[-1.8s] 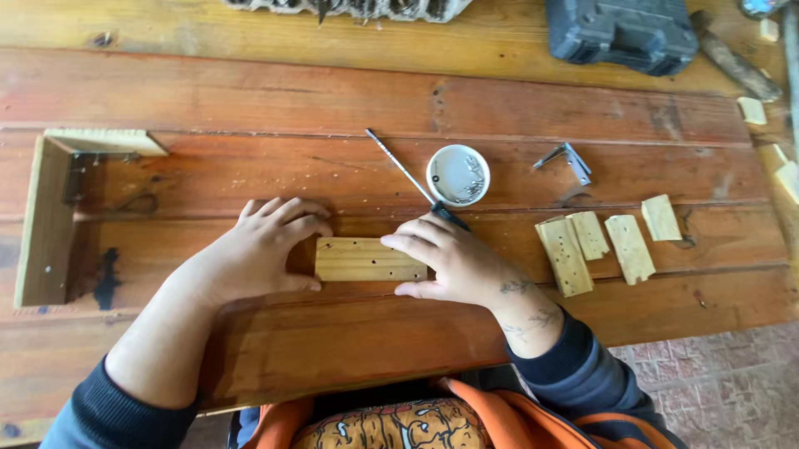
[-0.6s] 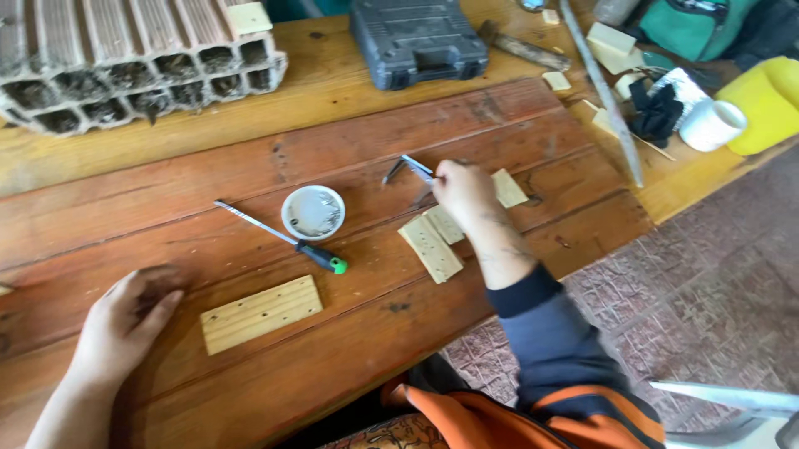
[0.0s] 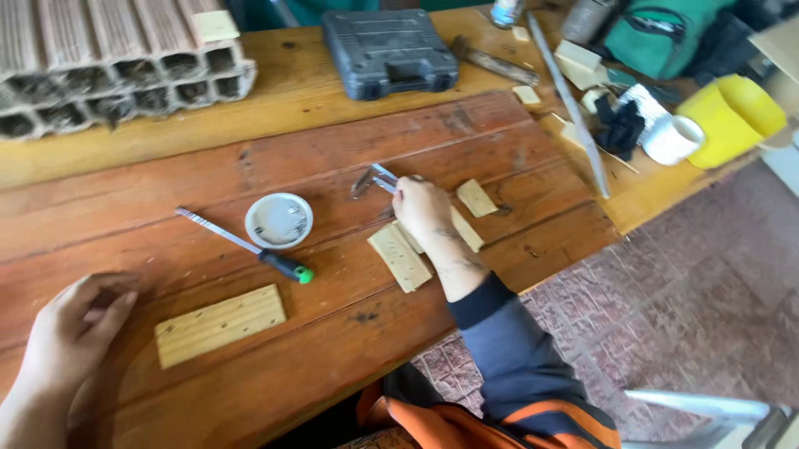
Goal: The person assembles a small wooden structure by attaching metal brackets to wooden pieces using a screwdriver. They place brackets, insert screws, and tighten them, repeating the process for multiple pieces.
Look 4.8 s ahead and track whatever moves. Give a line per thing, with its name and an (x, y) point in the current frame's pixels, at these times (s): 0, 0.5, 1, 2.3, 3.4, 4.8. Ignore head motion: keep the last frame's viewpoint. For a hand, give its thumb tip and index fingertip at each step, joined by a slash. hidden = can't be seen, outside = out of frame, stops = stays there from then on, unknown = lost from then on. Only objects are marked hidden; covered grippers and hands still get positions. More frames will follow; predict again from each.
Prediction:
metal L-bracket: (383, 182) (197, 291) (149, 330) (174, 329) stops
left hand: (129, 300)/(132, 283) (129, 341)/(101, 324) (154, 345)/(140, 334) (164, 348)/(157, 328) (165, 349)/(157, 326) (83, 333)/(106, 320)
right hand: (399, 192)/(401, 196) (233, 280)/(234, 285) (186, 309)/(184, 311) (209, 326)/(202, 314) (210, 326)/(204, 314) (295, 223)/(291, 227)

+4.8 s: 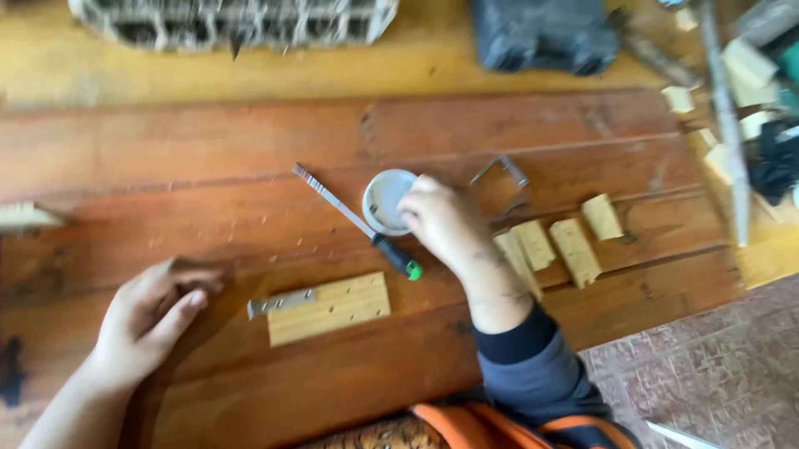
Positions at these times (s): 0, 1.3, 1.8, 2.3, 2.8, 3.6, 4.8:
left hand: (201, 293)/(220, 281) (269, 324)/(257, 293) (277, 316)/(268, 291) stops
right hand: (410, 211)/(406, 215) (309, 289)/(300, 297) (303, 294)/(296, 302) (302, 298)/(298, 300) (304, 301)/(288, 294) (305, 298)/(301, 295) (299, 299)/(306, 294)

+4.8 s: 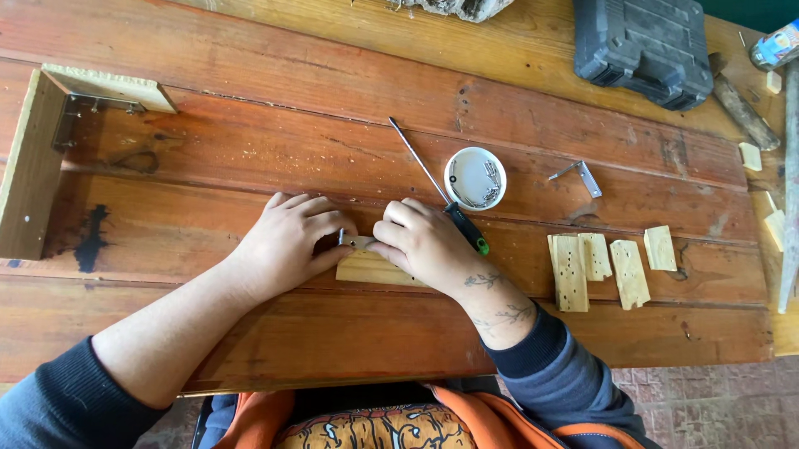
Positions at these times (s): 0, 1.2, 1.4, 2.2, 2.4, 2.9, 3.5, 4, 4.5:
green and black screwdriver: (441, 192) (539, 222) (489, 211) (440, 207) (456, 205) (441, 207) (432, 213) (423, 213) (422, 208)
left hand: (351, 253)/(347, 229) (358, 252)/(368, 235) stops
right hand: (374, 244)/(381, 240) (590, 224)/(594, 184) (554, 201)/(551, 143) (457, 196)/(458, 150) (497, 206)/(490, 148) (477, 195)/(477, 149) (415, 197)/(438, 138) (442, 197)/(424, 139) (427, 184)/(438, 126)

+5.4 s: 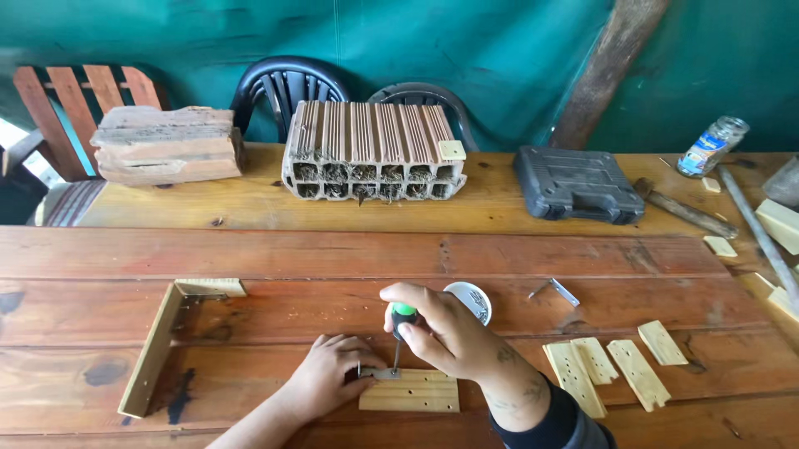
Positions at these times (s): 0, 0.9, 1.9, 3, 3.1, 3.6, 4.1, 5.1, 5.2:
green and black screwdriver: (399, 334) (407, 319) (408, 333) (407, 329) (408, 326) (402, 332) (404, 331) (400, 318) (403, 314)
left hand: (376, 383)/(385, 367) (376, 384)/(382, 370) (378, 383)/(381, 369) (375, 381)/(381, 369) (375, 384)/(381, 370) (376, 386)/(381, 369) (377, 387)/(378, 369) (379, 412)/(377, 370) (379, 413)/(377, 371)
right hand: (404, 325)/(383, 296) (394, 300)/(403, 263) (395, 320)/(398, 284) (403, 320)/(405, 282) (399, 315)/(412, 282) (389, 332)/(390, 289) (389, 322)/(400, 299) (393, 309)/(391, 263) (395, 298)/(400, 250)

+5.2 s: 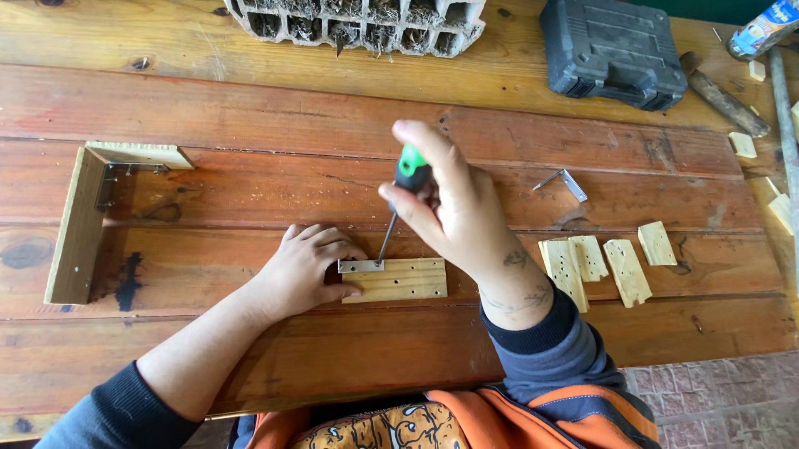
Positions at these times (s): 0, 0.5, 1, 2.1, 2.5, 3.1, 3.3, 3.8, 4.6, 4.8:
green and black screwdriver: (398, 205) (439, 174) (406, 233) stops
small metal screw: hidden hidden hidden (488, 185) (482, 188) (474, 191) (451, 207) (377, 257) (365, 260) (362, 261)
left hand: (361, 300)/(361, 259) (355, 279)/(360, 255) (348, 280)/(349, 253) (344, 278)/(346, 261) (344, 278)/(346, 262) (345, 266)/(345, 252) (345, 275)/(347, 253) (353, 280)/(350, 253) (348, 275)/(342, 259) (348, 276)/(342, 259)
right hand: (390, 185)/(403, 116) (473, 162)/(492, 139) (450, 252)/(444, 236) (492, 187)/(489, 183) (477, 189)/(477, 189) (473, 191)/(476, 191) (469, 202)/(473, 199) (385, 256)/(378, 254) (362, 263)/(354, 267) (360, 265)/(353, 264)

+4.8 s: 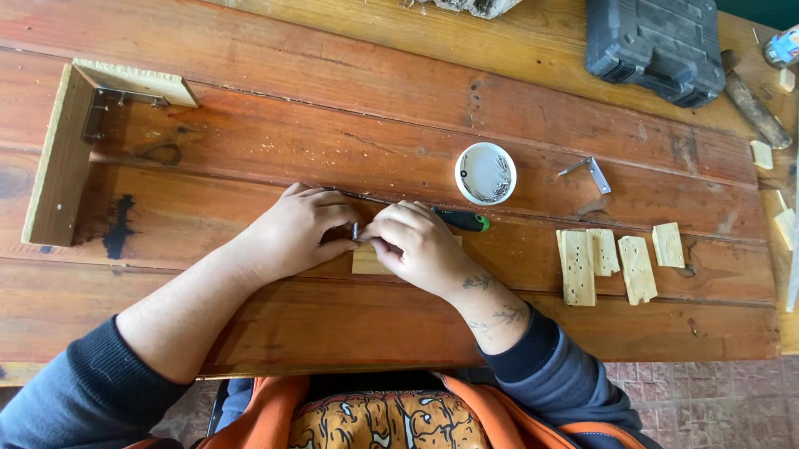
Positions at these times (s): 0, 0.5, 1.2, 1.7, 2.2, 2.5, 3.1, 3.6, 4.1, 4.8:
green and black screwdriver: (415, 210) (415, 210) (415, 210) (415, 210) (415, 210) (415, 210) (415, 210) (415, 210) (422, 210) (456, 192)
left hand: (356, 247)/(351, 228) (355, 247)/(352, 227) (356, 247)/(352, 226) (356, 246)/(352, 226) (354, 247)/(351, 224) (354, 249)/(354, 222) (354, 250)/(352, 225) (354, 248)/(354, 225) (367, 247)/(368, 226) (361, 244)/(361, 222)
right hand: (372, 237)/(365, 236) (367, 237)/(366, 229) (368, 238)/(366, 228) (367, 235)/(367, 232) (363, 237)/(371, 233) (363, 244)/(365, 226) (368, 236)/(370, 231) (364, 239)/(368, 228) (455, 226)/(452, 210) (480, 174)/(512, 103)

